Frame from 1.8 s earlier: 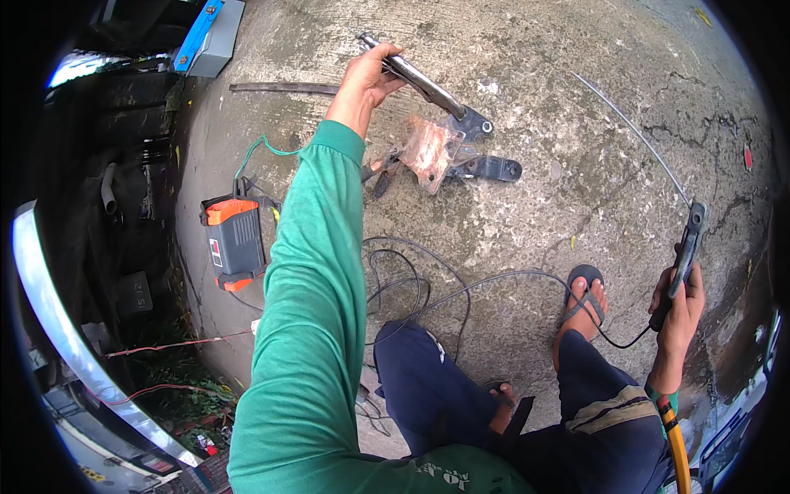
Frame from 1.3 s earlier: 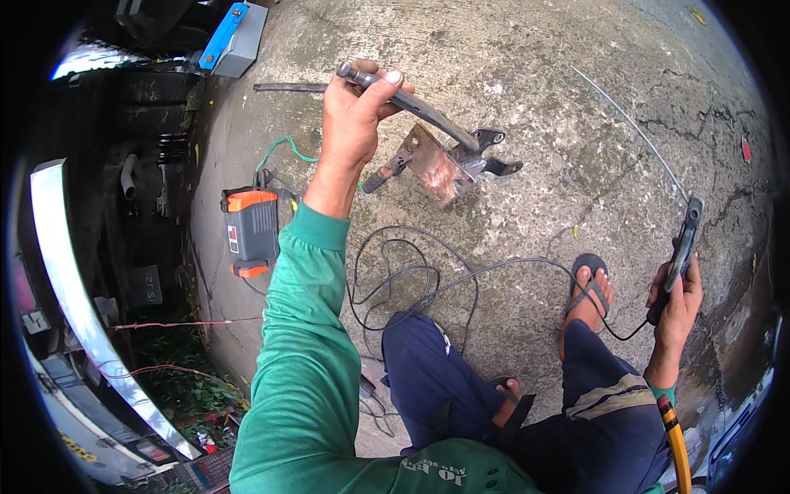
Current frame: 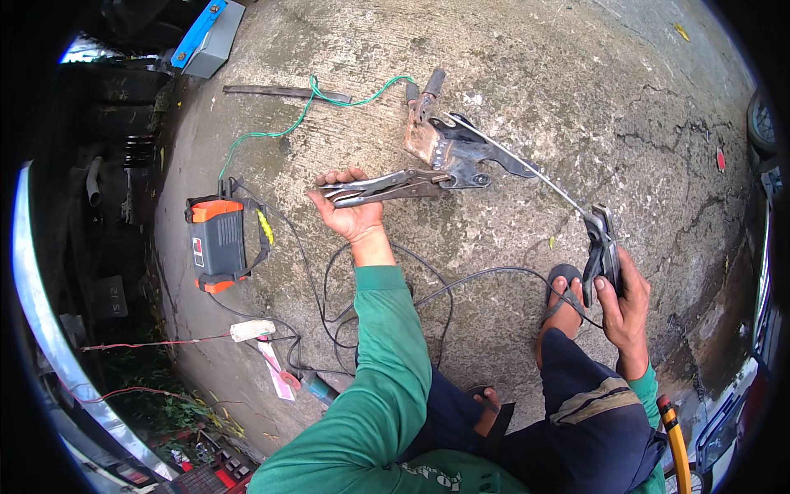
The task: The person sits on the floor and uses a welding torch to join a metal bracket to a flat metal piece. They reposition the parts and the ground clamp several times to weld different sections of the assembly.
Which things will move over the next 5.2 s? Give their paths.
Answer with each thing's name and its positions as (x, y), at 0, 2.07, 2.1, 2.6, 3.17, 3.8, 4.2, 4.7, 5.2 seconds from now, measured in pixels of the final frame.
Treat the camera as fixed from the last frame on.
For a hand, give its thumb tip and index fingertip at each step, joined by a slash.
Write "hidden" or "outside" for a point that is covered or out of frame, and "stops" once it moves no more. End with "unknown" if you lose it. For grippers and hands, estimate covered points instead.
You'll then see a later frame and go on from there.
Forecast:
black electrode holder with welding rod: (602, 251) (596, 272) (595, 273) (619, 242) (618, 246) (621, 254) (618, 257) (598, 251) (586, 245)
dark metal bracket with rusty plate: (459, 151) (407, 197) (409, 198) (406, 194) (421, 190) stops
silver locking pliers: (383, 188) (353, 171) (354, 171) (349, 172) (394, 183) (394, 183) (394, 183) (353, 176) (351, 174)
ground clamp with green cable: (422, 99) (388, 145) (390, 145) (386, 142) (368, 143) (344, 159) stops
left hand: (304, 196)/(317, 182) (329, 142)/(328, 148) (329, 141)/(326, 149) (322, 144)/(297, 141) (399, 167)/(345, 80) (342, 181)/(292, 118) (291, 186)/(273, 141) (332, 161)/(333, 161) (330, 158)/(328, 163)
right hand: (603, 282)/(613, 245) (602, 299)/(606, 262) (600, 299)/(604, 261) (610, 272)/(614, 245) (610, 274)/(612, 246) (615, 283)/(614, 255) (614, 288)/(618, 255) (606, 280)/(606, 244) (597, 276)/(597, 239)

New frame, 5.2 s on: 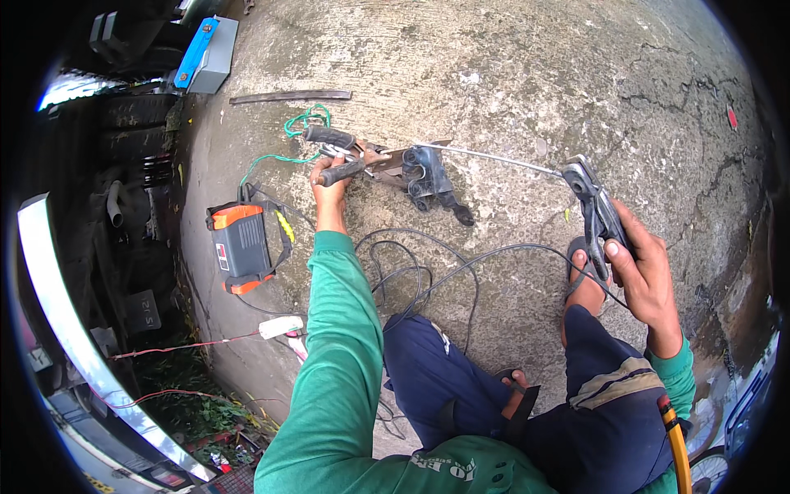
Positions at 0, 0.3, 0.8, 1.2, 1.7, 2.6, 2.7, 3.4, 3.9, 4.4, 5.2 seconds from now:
left hand: (340, 153)/(339, 158) (338, 154)/(334, 158) (338, 154)/(333, 157) (336, 154)/(331, 157) (333, 156)/(330, 161) (320, 195)/(319, 148) (344, 193)/(323, 147) (349, 179)/(324, 170) stops

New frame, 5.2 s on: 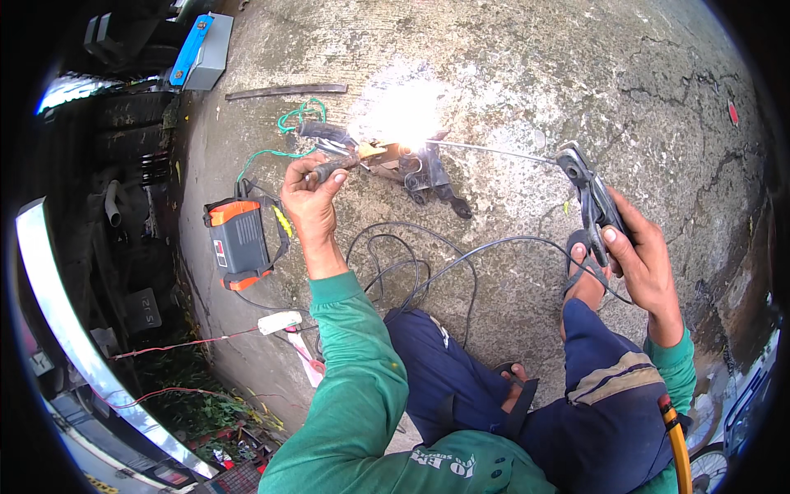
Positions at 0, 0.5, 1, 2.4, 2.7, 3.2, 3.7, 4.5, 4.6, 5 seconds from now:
black electrode holder with welding rod: (592, 199) (596, 198) (594, 199) (588, 197) (618, 188) (608, 203) (615, 204) (735, 149) (751, 129) (600, 128)
ground clamp with green cable: (341, 146) (338, 147) (339, 146) (340, 146) (339, 146) (339, 147) (344, 148) (313, 167) stops
left hand: (342, 177)/(316, 166) (340, 178)/(315, 165) (338, 177)/(315, 164) (339, 180)/(315, 166) (341, 178)/(316, 166) (339, 178)/(316, 165) (340, 177)/(317, 164) (370, 251)/(351, 230) (385, 303)/(370, 286) (427, 387)/(392, 376)
right hand: (607, 229)/(602, 189) (610, 228)/(605, 189) (606, 229)/(602, 191) (602, 224)/(598, 186) (627, 216)/(623, 183) (619, 226)/(618, 193) (622, 225)/(623, 190) (758, 180)/(722, 121) (743, 199)/(702, 95) (571, 144)/(571, 125)

